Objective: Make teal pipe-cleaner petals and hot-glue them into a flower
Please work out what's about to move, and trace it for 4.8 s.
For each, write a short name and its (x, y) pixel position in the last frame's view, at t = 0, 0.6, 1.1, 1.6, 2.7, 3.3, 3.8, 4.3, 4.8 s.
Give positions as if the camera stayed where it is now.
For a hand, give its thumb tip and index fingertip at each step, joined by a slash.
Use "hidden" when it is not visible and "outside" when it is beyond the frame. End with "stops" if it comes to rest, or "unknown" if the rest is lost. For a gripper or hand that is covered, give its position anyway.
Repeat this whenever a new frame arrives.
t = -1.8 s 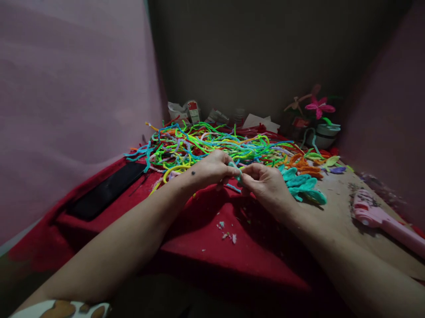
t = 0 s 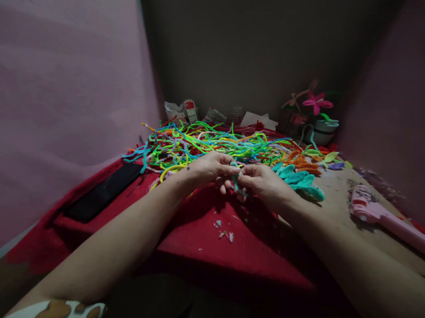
teal pipe-cleaner petal: (236, 177) (234, 174) (238, 177) (239, 170) (244, 162) (250, 158) stops
left hand: (242, 172)/(238, 175) (238, 176)/(236, 175) (241, 166)/(235, 171) (242, 158)/(237, 168) (246, 162)/(239, 166) (248, 167)/(240, 171) (244, 167)/(240, 168) (242, 179)/(242, 185) (240, 169)/(236, 173)
right hand: (237, 182)/(240, 183) (235, 180)/(237, 183) (232, 179)/(237, 185) (235, 176)/(242, 181) (241, 173)/(243, 176) (244, 163)/(245, 164) (244, 163)/(249, 171) (241, 168)/(253, 177) (240, 165)/(243, 173)

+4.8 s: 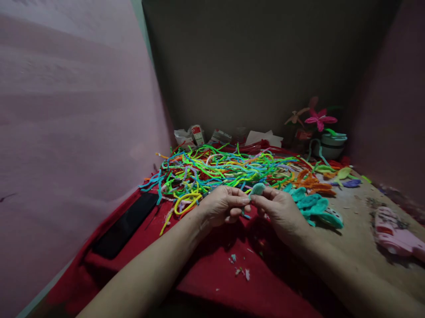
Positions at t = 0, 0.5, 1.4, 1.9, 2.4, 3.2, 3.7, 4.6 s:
teal pipe-cleaner petal: (257, 191) (259, 190) (257, 191) (259, 188) (256, 192) (260, 189) (304, 185) hidden
left hand: (251, 201)/(248, 204) (249, 207)/(250, 209) (252, 205)/(248, 210) (250, 198)/(249, 204) (250, 201)/(244, 206) (252, 196)/(247, 200) (298, 191)/(284, 197) (213, 145)/(216, 144)
right hand: (250, 197)/(254, 203) (251, 199)/(263, 208) (249, 196)/(256, 203) (253, 194)/(264, 203) (256, 190)/(258, 204) (271, 178)/(257, 188) (242, 233)/(248, 237) (236, 235)/(249, 244)

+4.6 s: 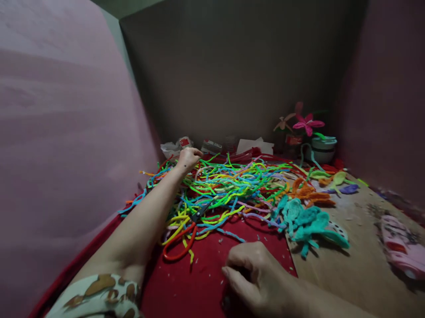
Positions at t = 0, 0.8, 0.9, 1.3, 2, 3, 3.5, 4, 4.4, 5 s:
right hand: (228, 272)/(244, 284) (228, 268)/(238, 283) (229, 267)/(239, 280) (230, 272)/(239, 283) (230, 271)/(241, 281) (227, 266)/(241, 286) stops

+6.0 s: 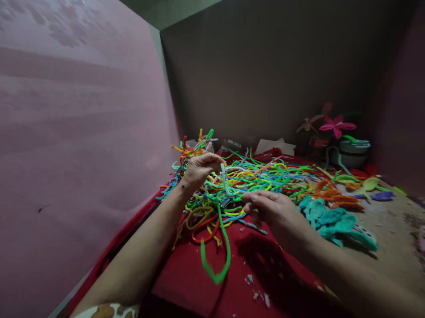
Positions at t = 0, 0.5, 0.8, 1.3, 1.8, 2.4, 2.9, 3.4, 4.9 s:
long teal pipe cleaner: (225, 179) (238, 185) (249, 188) (255, 178) (250, 182) (256, 197) (268, 202) (269, 199) (272, 212)
green pipe cleaner: (226, 261) (226, 261) (226, 261) (229, 209) hidden hidden hidden hidden hidden
red-handled scissors: (216, 221) (216, 221) (216, 221) (216, 221) hidden hidden (217, 218) (206, 220) (228, 215)
left hand: (222, 166)/(224, 163) (215, 172)/(219, 171) (217, 241)/(237, 246) (206, 173)/(207, 175) (262, 186)/(258, 194) (260, 192)/(249, 202) (217, 216)/(212, 218) (199, 224)/(200, 218) (219, 219)/(221, 220)
right hand: (249, 194)/(243, 200) (237, 187)/(236, 191) (250, 188)/(248, 191) (265, 190)/(261, 193) (261, 200)/(261, 208) (261, 202)/(264, 206) (275, 208)/(273, 205) (275, 209)/(275, 205) (270, 214)/(269, 208)

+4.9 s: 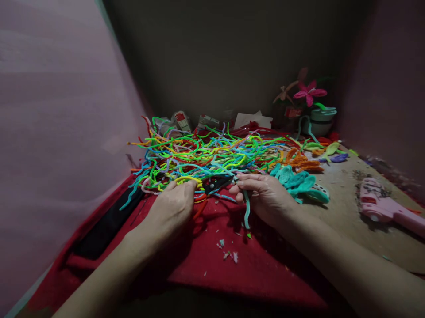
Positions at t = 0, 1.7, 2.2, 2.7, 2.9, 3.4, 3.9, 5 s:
long teal pipe cleaner: (239, 183) (237, 171) (236, 171) (236, 171) (235, 170) (232, 170) (232, 171) (217, 157)
red-handled scissors: (203, 193) hidden (214, 197) (204, 190) (210, 198) (213, 196) (214, 200) (187, 206)
right hand: (238, 185)/(237, 180) (242, 179)/(243, 186) (241, 181)/(244, 190) (239, 178)/(239, 183) (239, 180)/(240, 185) (239, 182)/(242, 190) (239, 182)/(242, 190) (233, 182)/(233, 184)

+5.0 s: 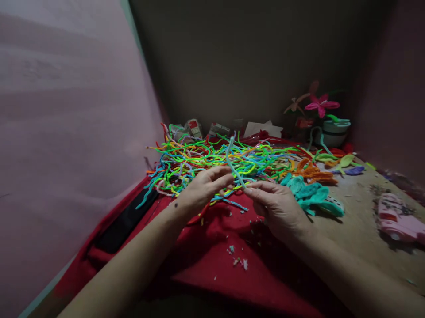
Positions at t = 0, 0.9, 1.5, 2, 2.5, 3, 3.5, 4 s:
long teal pipe cleaner: (231, 163) (219, 185) (222, 166) (229, 163) (251, 179) (253, 170) (251, 172) (250, 174)
left hand: (231, 176)/(234, 175) (199, 146)/(201, 147) (229, 171)/(233, 161) (235, 164)/(233, 163) (258, 185)/(252, 186) (260, 190)/(257, 186) (262, 190)/(256, 191) (263, 189)/(255, 190)
right hand: (246, 188)/(245, 190) (237, 202)/(238, 209) (249, 188)/(253, 193) (260, 174)/(258, 166) (255, 177)/(257, 186) (254, 190)/(251, 200) (254, 193)/(249, 200) (254, 195)/(250, 202)

